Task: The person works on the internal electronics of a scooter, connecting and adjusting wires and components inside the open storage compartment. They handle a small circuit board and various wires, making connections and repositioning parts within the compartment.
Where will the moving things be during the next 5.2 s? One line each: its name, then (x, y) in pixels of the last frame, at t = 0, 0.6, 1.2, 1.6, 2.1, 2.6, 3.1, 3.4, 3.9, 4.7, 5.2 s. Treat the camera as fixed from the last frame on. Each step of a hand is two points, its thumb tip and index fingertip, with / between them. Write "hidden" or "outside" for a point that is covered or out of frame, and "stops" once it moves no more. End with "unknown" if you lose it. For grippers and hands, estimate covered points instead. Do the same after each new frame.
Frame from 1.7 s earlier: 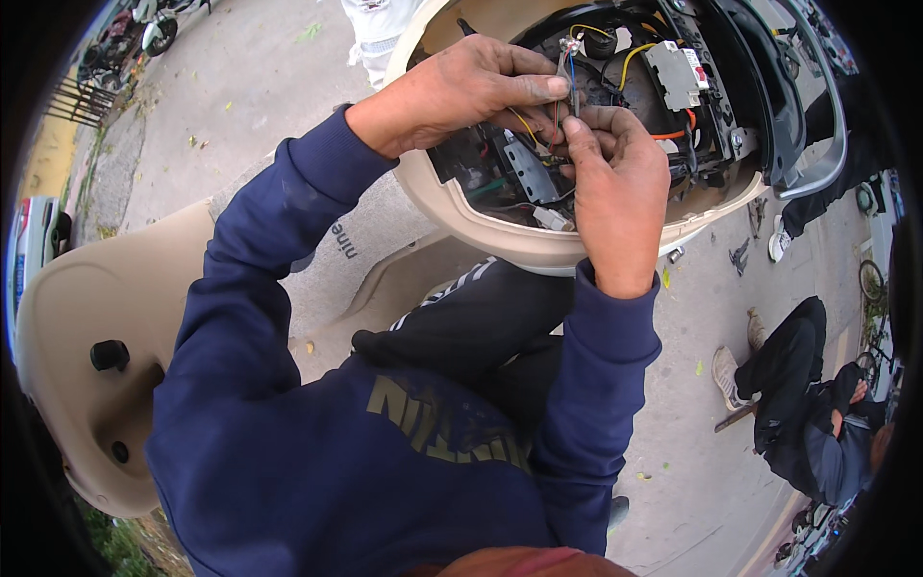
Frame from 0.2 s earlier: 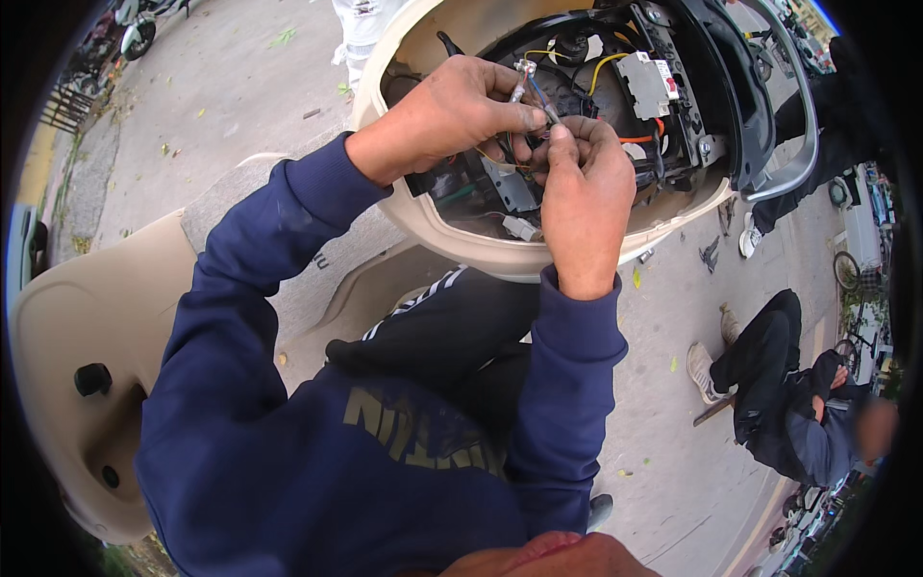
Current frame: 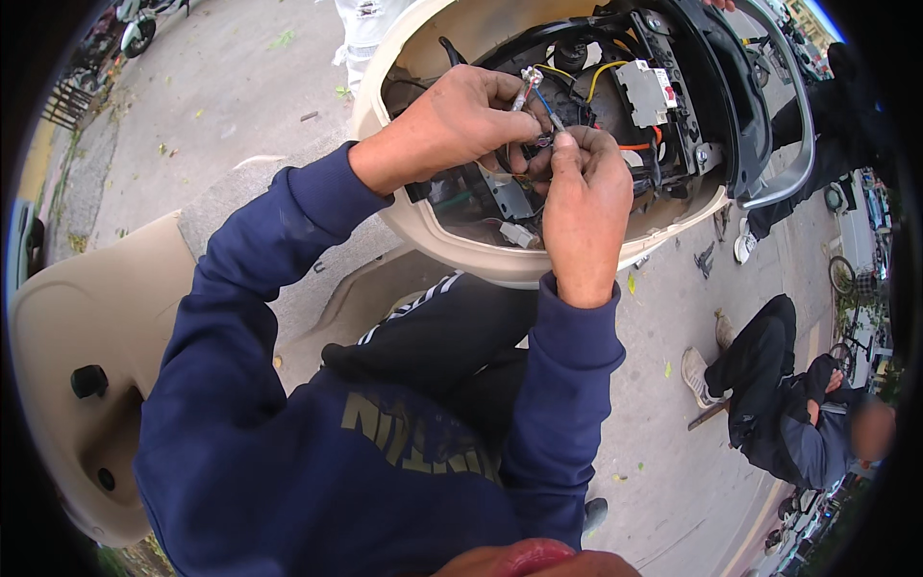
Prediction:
bundle of thin colored wires with white connectors: (535, 100) (546, 103) (548, 94) (558, 68) (563, 55) (549, 61) (533, 70) (537, 74) (535, 96) (533, 88) (540, 97)
left hand: (544, 130)/(542, 131) (551, 115)/(539, 129) (553, 104)/(541, 117) (563, 65)/(554, 81) (568, 43)/(564, 57) (554, 44)/(542, 64) (539, 80)/(504, 70) (515, 98)/(533, 76) (531, 110)/(521, 110) (506, 99)/(494, 98) (529, 92)/(511, 87)
right hand: (566, 137)/(558, 140) (565, 138)/(555, 140) (552, 117)/(535, 128) (565, 97)/(533, 113) (563, 110)/(533, 114) (554, 106)/(539, 102) (556, 113)/(540, 114) (553, 113)/(538, 113) (539, 123)/(528, 121) (531, 114)/(526, 116) (534, 111)/(529, 114)

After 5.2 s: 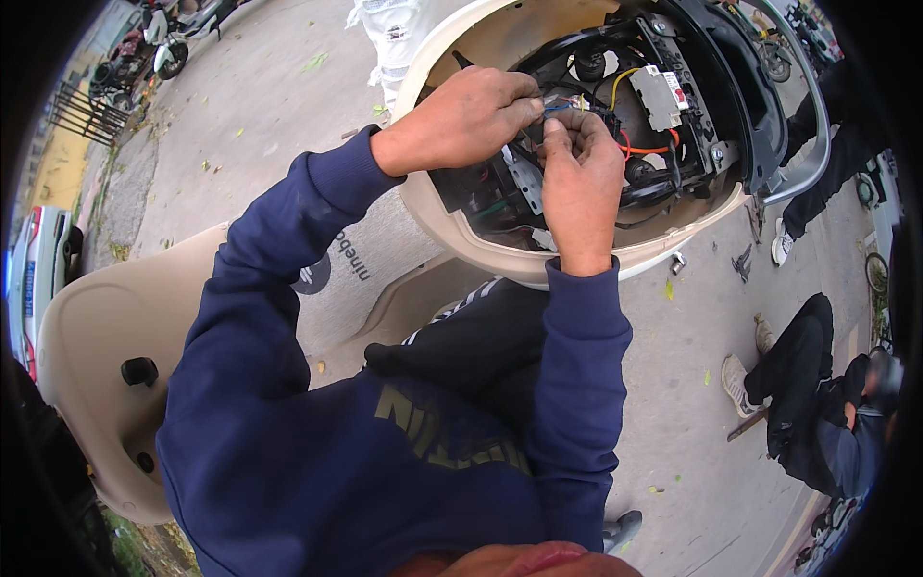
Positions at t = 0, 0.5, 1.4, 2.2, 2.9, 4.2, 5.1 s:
bundle of thin colored wires with white connectors: (555, 108) (535, 107) (525, 110) (534, 109) (532, 124) (538, 120) (525, 127)
left hand: (544, 105)/(529, 101) (549, 79)/(543, 69) (514, 61)/(521, 45) (520, 59)/(543, 49) (533, 61)/(541, 47) (545, 91)/(549, 97) (553, 87)/(558, 103)
right hand: (551, 122)/(548, 125) (555, 127)/(549, 122) (568, 132)/(559, 133) (589, 128)/(579, 124) (590, 128)/(581, 123) (597, 129)/(587, 122) (581, 125)/(572, 121)

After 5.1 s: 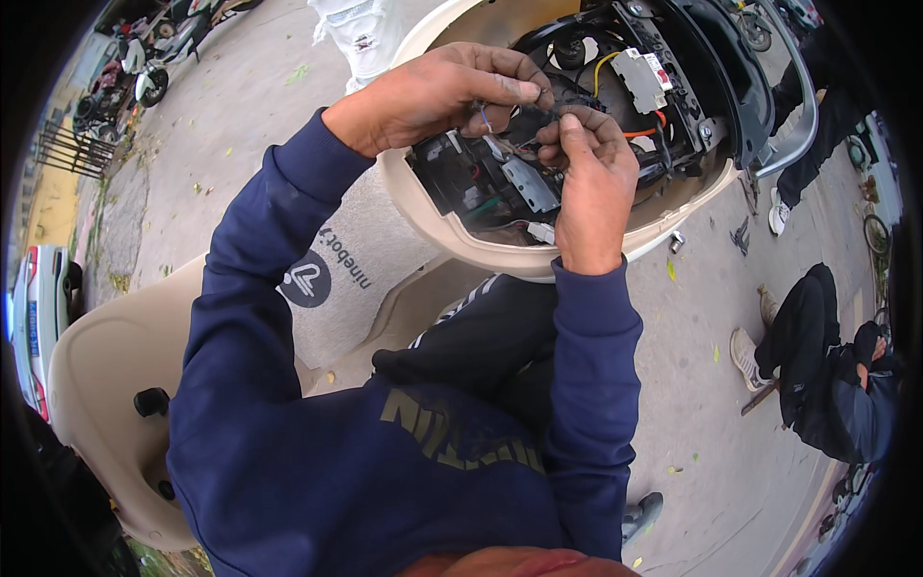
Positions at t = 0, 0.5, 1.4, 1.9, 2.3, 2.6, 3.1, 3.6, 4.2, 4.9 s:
bundle of thin colored wires with white connectors: (513, 124) (531, 128) (532, 124) (533, 131) (525, 137) (511, 121) (524, 139) (527, 148) (551, 129) (560, 123)
left hand: (538, 82)/(544, 97) (528, 103)/(535, 106) (533, 108)/(539, 107) (537, 97)/(539, 102) (528, 112)/(530, 108) (516, 100)/(514, 99) (532, 110)/(529, 111) (537, 124)/(536, 118) (549, 145)/(545, 118) (551, 130)/(550, 118)
right hand: (569, 117)/(560, 114) (566, 116)/(560, 115) (571, 115)/(564, 113) (568, 118)/(560, 113) (558, 122)/(552, 119) (550, 108)/(540, 105) (546, 120)/(551, 113) (552, 125)/(550, 116) (564, 124)/(564, 120) (570, 112)/(568, 110)

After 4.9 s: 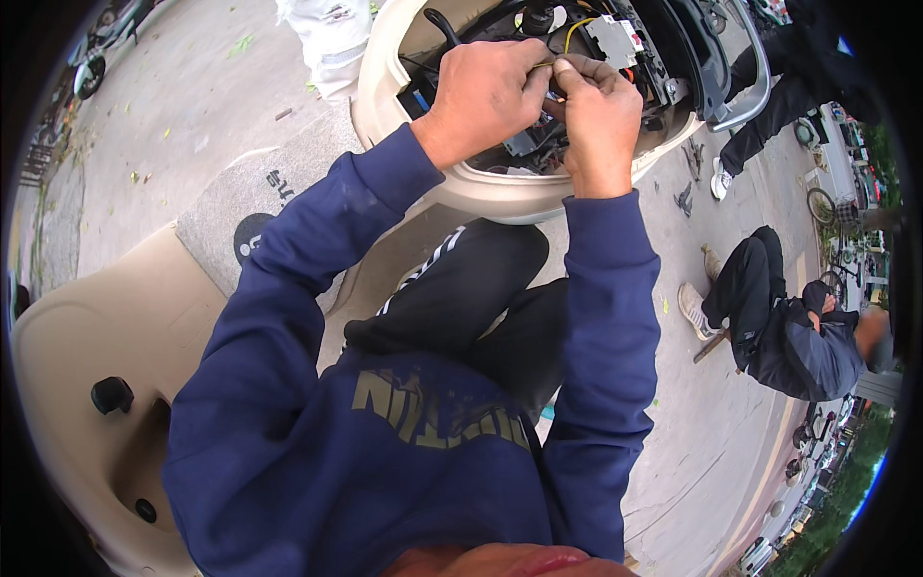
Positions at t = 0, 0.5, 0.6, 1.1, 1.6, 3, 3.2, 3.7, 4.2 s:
bundle of thin colored wires with white connectors: (551, 69) (566, 71) (565, 71) (551, 69) (554, 76) (560, 73) (554, 67) (531, 71) (517, 82)
left hand: (545, 74)/(543, 64) (551, 75)/(547, 73) (552, 77)/(555, 70) (550, 75)/(552, 66) (546, 78)/(554, 69) (548, 75)/(551, 67) (547, 74)/(552, 64) (539, 54)/(530, 49) (538, 49)/(535, 52)
right hand: (562, 61)/(557, 60) (574, 69)/(559, 71) (575, 71)/(557, 72) (580, 90)/(576, 66) (572, 76)/(567, 94) (590, 71)/(596, 65) (581, 93)/(579, 76) (569, 89)/(570, 88) (518, 109)/(526, 95)

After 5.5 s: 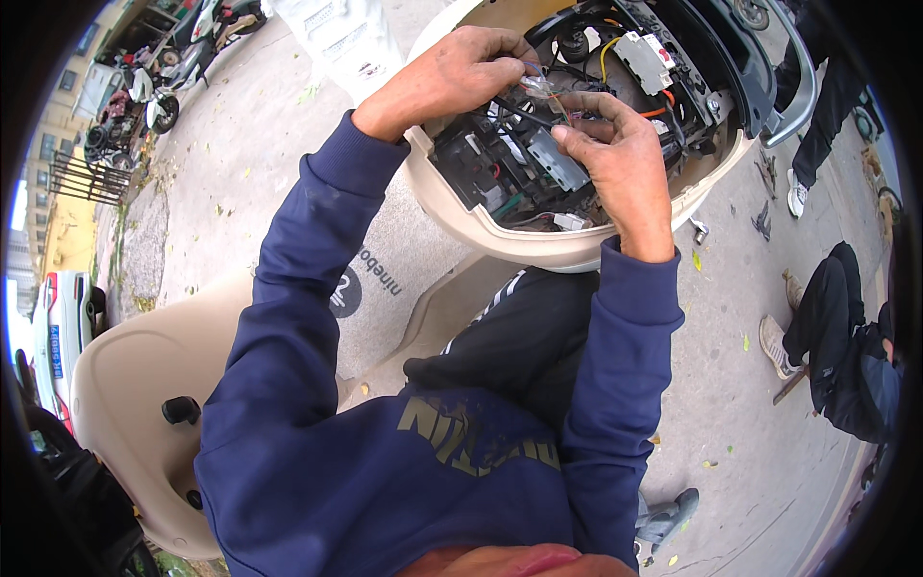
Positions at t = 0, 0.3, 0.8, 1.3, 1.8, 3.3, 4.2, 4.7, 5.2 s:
bundle of thin colored wires with white connectors: (542, 92) (541, 87) (560, 94) (568, 100) (564, 97) (565, 112) (563, 123) (574, 168) (569, 193)
left hand: (521, 66)/(530, 67) (534, 49)/(542, 52) (529, 85)/(545, 73) (540, 84)/(550, 72) (533, 87)/(532, 77) (573, 86)/(568, 85) (552, 117)/(555, 104) (566, 155)/(574, 142) (555, 175)/(568, 160)
right hand: (556, 134)/(561, 106) (552, 129)/(555, 115) (582, 101)/(577, 103) (589, 98)/(578, 100) (590, 92)/(583, 91) (577, 95)/(556, 99) (574, 116)/(589, 118) (590, 142)/(581, 171) (603, 190)/(600, 166)

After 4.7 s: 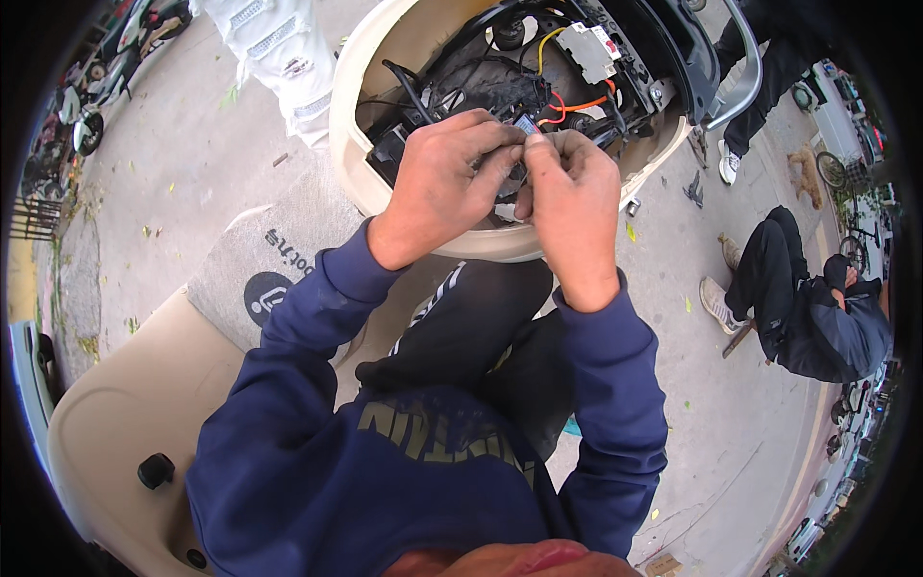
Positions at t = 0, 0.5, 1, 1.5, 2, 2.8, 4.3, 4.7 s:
bundle of thin colored wires with white connectors: (516, 166) (513, 191) (512, 193) (515, 190) (507, 191) (505, 183) (500, 152) (495, 135)
small black module with blue label: (526, 128) (510, 132) (502, 129) (493, 129) (500, 126) (501, 125) hidden hidden
left hand: (508, 153)/(516, 139) (497, 174)/(511, 159) (487, 189)/(499, 169) (487, 196)/(502, 181) (484, 194)/(498, 176) (479, 189)/(491, 171) (498, 141)/(501, 125) (506, 118)/(511, 117)
right hand: (533, 139)/(523, 168) (547, 186)/(544, 163) (526, 197)/(532, 189) (522, 197)/(535, 205) (520, 185)/(522, 198) (535, 188)/(535, 166) (503, 135)/(487, 111) (509, 122)/(493, 129)

